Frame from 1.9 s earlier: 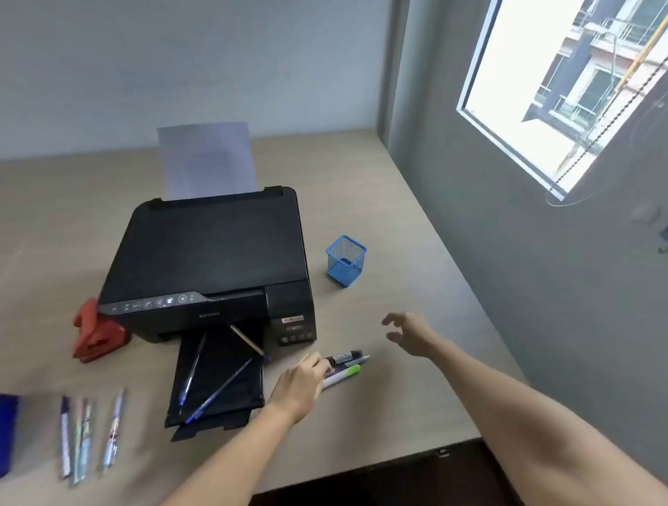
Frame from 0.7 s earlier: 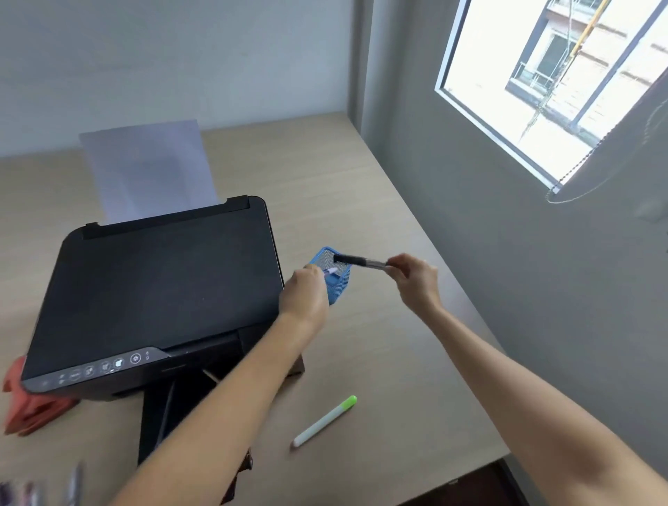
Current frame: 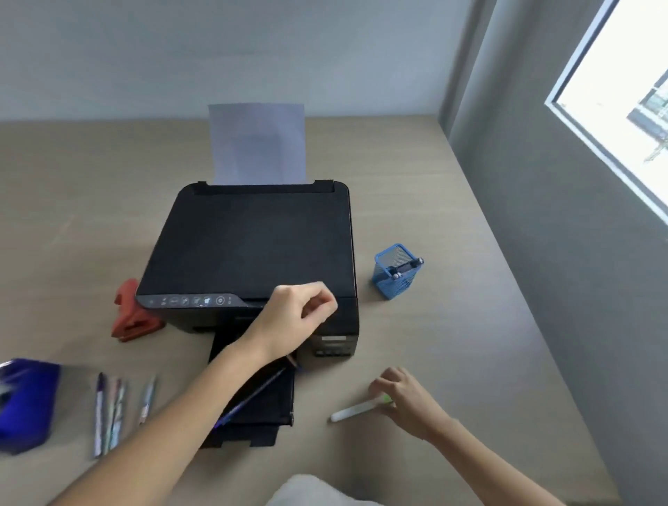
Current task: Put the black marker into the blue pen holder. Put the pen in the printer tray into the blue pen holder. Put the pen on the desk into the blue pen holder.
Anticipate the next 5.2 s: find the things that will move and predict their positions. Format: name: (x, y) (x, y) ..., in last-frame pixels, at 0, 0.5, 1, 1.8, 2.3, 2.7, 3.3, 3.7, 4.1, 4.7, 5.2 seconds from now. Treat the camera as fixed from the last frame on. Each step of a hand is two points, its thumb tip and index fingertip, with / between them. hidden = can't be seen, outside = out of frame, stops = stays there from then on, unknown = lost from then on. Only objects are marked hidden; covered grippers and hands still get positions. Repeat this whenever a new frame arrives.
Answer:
white highlighter with green cap: (361, 408) (355, 397) (284, 356) (437, 268) (403, 264) (402, 252) stops
pair of blue ballpoint pens: (250, 396) (244, 383) (223, 362) (358, 249) (387, 261) (399, 265) hidden hidden hidden hidden hidden
tan pen with blue cap: (291, 361) (291, 361) (269, 341) (420, 266) (407, 260) hidden hidden hidden hidden hidden hidden
bunch of three colorful pens: (109, 415) (109, 415) (109, 415) (109, 415) (109, 415) (109, 415) (109, 415) (108, 414) (115, 414) (40, 352) (296, 214)
light blue patterned pen: (147, 401) (147, 401) (147, 401) (147, 401) (147, 401) (147, 401) (147, 401) (132, 429) (142, 417) (91, 395) (360, 221)
left hand: (333, 306)/(332, 314) (264, 418)/(258, 410) (224, 374)/(218, 367) (349, 259)/(357, 267) (382, 256)/(380, 262) (317, 234)/(318, 226) (90, 411)/(78, 421) (74, 419)/(83, 413) (89, 414)/(94, 410) (17, 369)/(42, 375) (298, 215)/(296, 211)
right hand: (378, 405)/(370, 391) (377, 406)/(365, 401) (292, 363)/(301, 359) (437, 285)/(434, 297) (420, 259)/(421, 263) (369, 213)/(372, 224) (135, 368)/(124, 376) (146, 396)/(149, 398) (144, 390)/(158, 382) (117, 375)/(125, 377) (385, 216)/(383, 221)

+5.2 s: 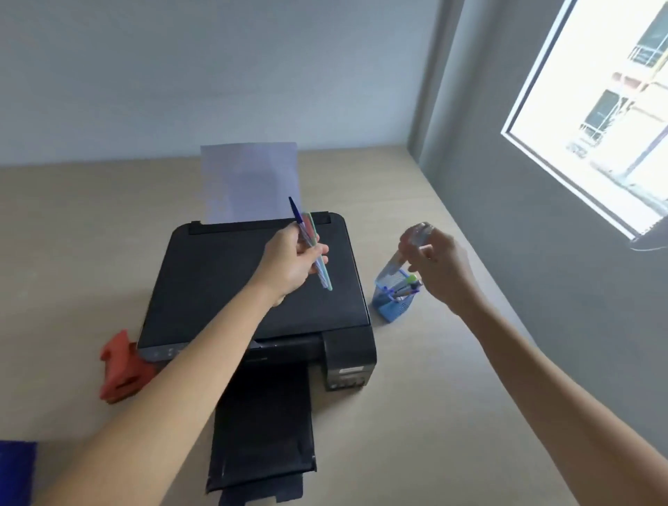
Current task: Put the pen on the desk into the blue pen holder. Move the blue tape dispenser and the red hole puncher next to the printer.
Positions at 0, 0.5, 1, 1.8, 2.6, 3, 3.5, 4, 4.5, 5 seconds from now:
bunch of three colorful pens: (312, 246) (389, 264) (385, 258) stops
light blue patterned pen: (405, 251) (436, 257) (432, 243) (432, 243) hidden hidden hidden hidden hidden hidden
blue mesh pen holder: (394, 297) (394, 297) (399, 292) (392, 277) stops
blue tape dispenser: (16, 473) hidden hidden hidden (24, 481) (21, 483) (32, 415) (346, 305) (397, 337) (399, 337)
red hole puncher: (124, 367) (124, 367) (124, 367) (124, 367) (124, 367) (121, 365) (95, 295) (405, 228) (456, 326) (434, 325)
left hand: (318, 248)/(317, 244) (399, 272)/(397, 265) (391, 239)/(406, 269) (384, 219)/(392, 237) outside outside (5, 419)/outside (361, 307)/(346, 309) (416, 331)/(407, 331) (429, 333)/(402, 326)
right hand: (403, 243)/(402, 248) (410, 273)/(411, 275) (420, 283)/(406, 284) (425, 228)/(413, 242) (70, 326)/(82, 330) (104, 364)/(127, 355) (107, 301)/(117, 296) (420, 229)/(416, 230) (464, 326)/(464, 326) (444, 323)/(444, 324)

